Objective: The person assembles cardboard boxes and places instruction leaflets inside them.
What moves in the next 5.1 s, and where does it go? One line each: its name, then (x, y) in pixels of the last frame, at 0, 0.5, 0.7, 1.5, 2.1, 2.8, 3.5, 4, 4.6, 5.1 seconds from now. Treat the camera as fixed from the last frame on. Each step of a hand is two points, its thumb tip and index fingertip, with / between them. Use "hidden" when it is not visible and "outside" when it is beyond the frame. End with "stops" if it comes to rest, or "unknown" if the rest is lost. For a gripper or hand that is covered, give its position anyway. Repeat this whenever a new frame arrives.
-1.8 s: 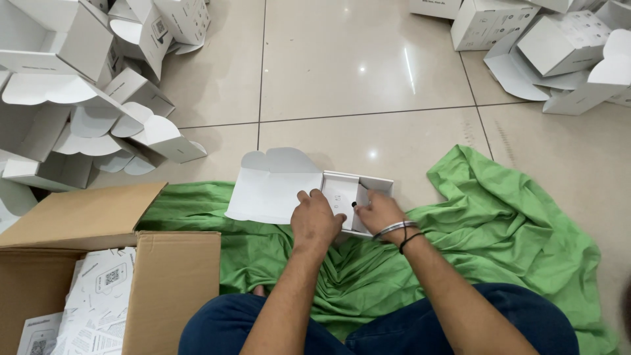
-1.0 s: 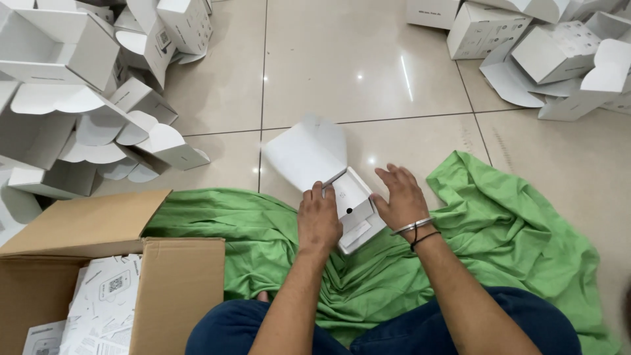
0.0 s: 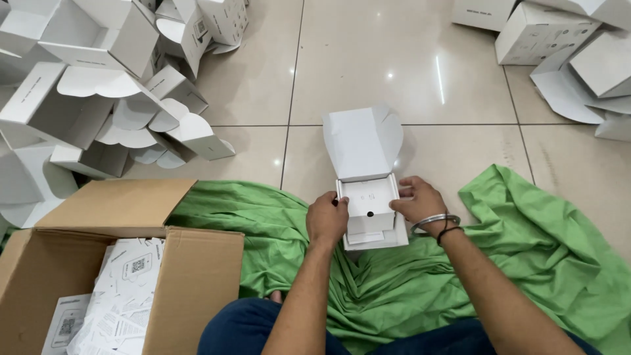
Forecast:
white printed product box: (369, 202) (363, 200) (363, 198) (375, 200) (379, 199) (377, 208) (381, 215) (376, 233) (375, 219) (376, 220)
left hand: (345, 203)/(339, 205) (336, 199)/(328, 172) (320, 167)/(330, 168) (321, 162)/(336, 177) (305, 153)/(346, 183) (345, 164)/(346, 180) (355, 176)/(351, 190) (361, 229)/(339, 242) (356, 207)/(343, 193) (350, 194)/(340, 195)
right hand: (395, 206)/(404, 190) (404, 161)/(387, 163) (415, 153)/(392, 163) (427, 166)/(411, 180) (445, 153)/(408, 185) (411, 166)/(402, 183) (407, 182)/(404, 188) (404, 215)/(412, 224) (410, 219)/(414, 192) (407, 211)/(413, 198)

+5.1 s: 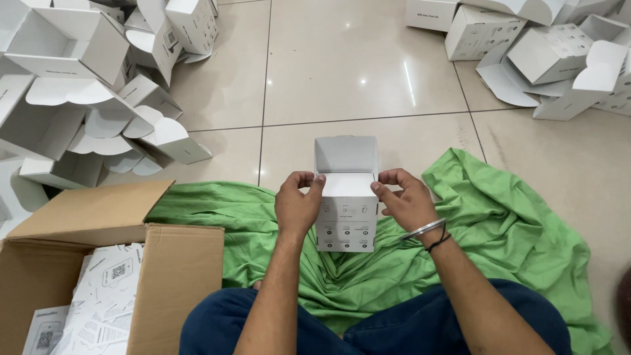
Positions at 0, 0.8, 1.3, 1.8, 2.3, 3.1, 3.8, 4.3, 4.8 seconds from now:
white printed product box: (346, 199) (348, 219) (349, 182) (349, 186) outside stops
white box with open lid: (595, 87) (595, 87) (595, 87) (595, 87) (595, 87) (595, 87) (595, 87) (620, 86) (595, 109)
left hand: (320, 177)/(312, 180) (323, 200)/(316, 197) (331, 206)/(320, 181) (323, 205)/(321, 190) (327, 170)/(299, 153) (418, 206)/(404, 180) (575, 217)/(585, 158) (516, 158)/(520, 113) (475, 172)/(464, 137)
right hand: (373, 188)/(379, 177) (377, 196)/(378, 190) (357, 217)/(368, 188) (328, 235)/(334, 228) (330, 172)/(333, 136) (426, 223)/(430, 197) (580, 227)/(591, 191) (577, 113)/(585, 79) (549, 116)/(556, 100)

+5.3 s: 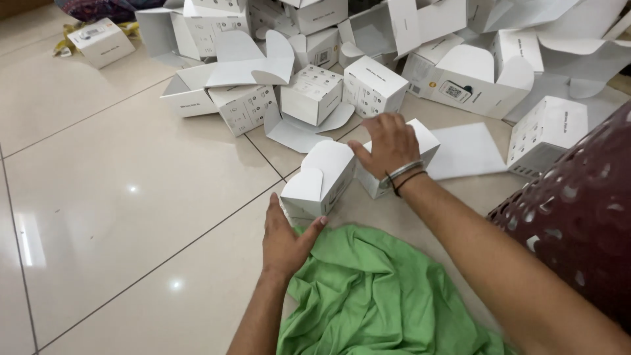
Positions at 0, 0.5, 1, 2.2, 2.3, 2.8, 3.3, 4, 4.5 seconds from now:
white box with open lid: (355, 170) (351, 187) (356, 231) (364, 270) (371, 273) (314, 292) outside outside outside
white box with icons and open flaps: (311, 101) (311, 101) (311, 101) (303, 172) (305, 188) stops
left hand: (325, 223)/(273, 198) (315, 231)/(275, 205) (318, 329)/(295, 307) (293, 260)/(273, 243) (305, 278)/(288, 260) (238, 306)/(234, 296) outside outside outside
right hand: (350, 145)/(366, 124) (355, 180)/(376, 170) (385, 254)/(398, 208) (323, 228)/(312, 222) (320, 229)/(311, 226) (314, 274)/(318, 249) outside/(273, 312) outside outside

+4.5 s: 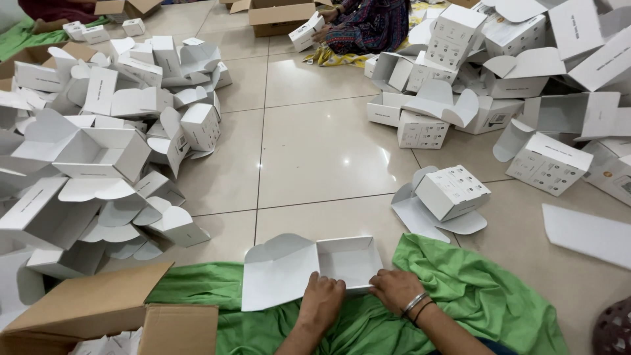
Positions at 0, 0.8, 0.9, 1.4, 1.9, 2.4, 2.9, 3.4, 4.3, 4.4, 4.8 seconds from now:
white box with open lid: (317, 268) (338, 256) stops
left hand: (333, 294)/(334, 295) (183, 301)/(179, 295) (125, 335)/(123, 331) outside outside outside outside outside outside outside outside
right hand: (371, 290)/(374, 287) (217, 276)/(218, 276) (163, 310)/(160, 306) outside outside outside outside outside outside outside outside

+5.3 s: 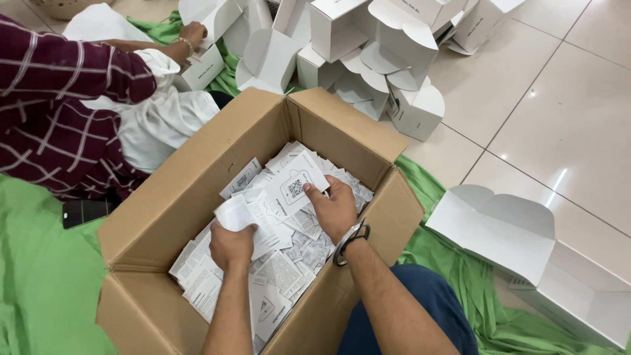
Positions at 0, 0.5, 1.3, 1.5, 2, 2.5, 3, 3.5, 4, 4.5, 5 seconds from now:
white box with open lid: (537, 258) (537, 258) (537, 258) (537, 258) (537, 258) (537, 258) (537, 258) (477, 250) (502, 257) (494, 265) (502, 269)
QR code leaflet: (297, 185) (323, 165) (307, 163) (324, 160) (512, 248) (618, 297) (539, 279) (553, 293) (551, 293) (523, 290) (530, 301)
Jio logo leaflet: hidden (289, 225) (282, 224) (278, 201) (508, 238) (602, 279) (570, 263) hidden hidden hidden hidden
left hand: (261, 229)/(229, 231) (282, 238)/(273, 210) (276, 221)/(259, 203) (271, 194)/(267, 191) (517, 214)/(514, 210) (592, 254)/(593, 264) (583, 272)/(584, 264) (546, 316)/(556, 307) (594, 297)/(590, 281) (563, 297)/(544, 278) (560, 287)/(550, 255)
right hand: (305, 184)/(305, 183) (337, 167)/(335, 171) (324, 172)/(322, 172) (359, 170)/(357, 172) (594, 285)/(609, 285) outside (620, 312)/(611, 304) (622, 325)/(613, 320) (617, 320)/(618, 319) (573, 301)/(585, 313) (603, 301)/(604, 297)

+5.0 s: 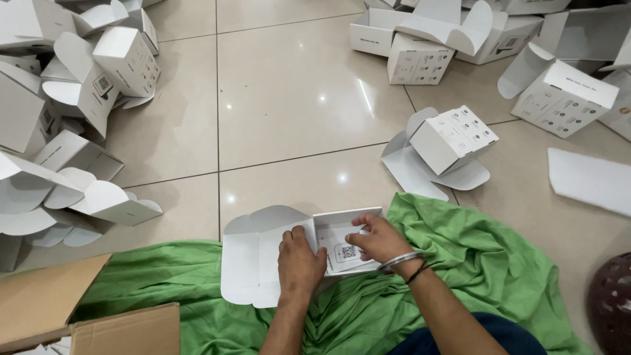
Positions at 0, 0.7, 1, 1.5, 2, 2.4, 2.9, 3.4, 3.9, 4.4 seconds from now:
folded white cardboard insert: hidden hidden hidden hidden hidden hidden outside hidden hidden (361, 237)
left hand: (324, 251)/(301, 232) (318, 252)/(302, 236) (314, 252)/(302, 238) (440, 241)/(418, 200) outside unknown
right hand: (347, 237)/(352, 226) (333, 261)/(330, 260) (333, 252)/(326, 242) (465, 224)/(472, 209) outside unknown

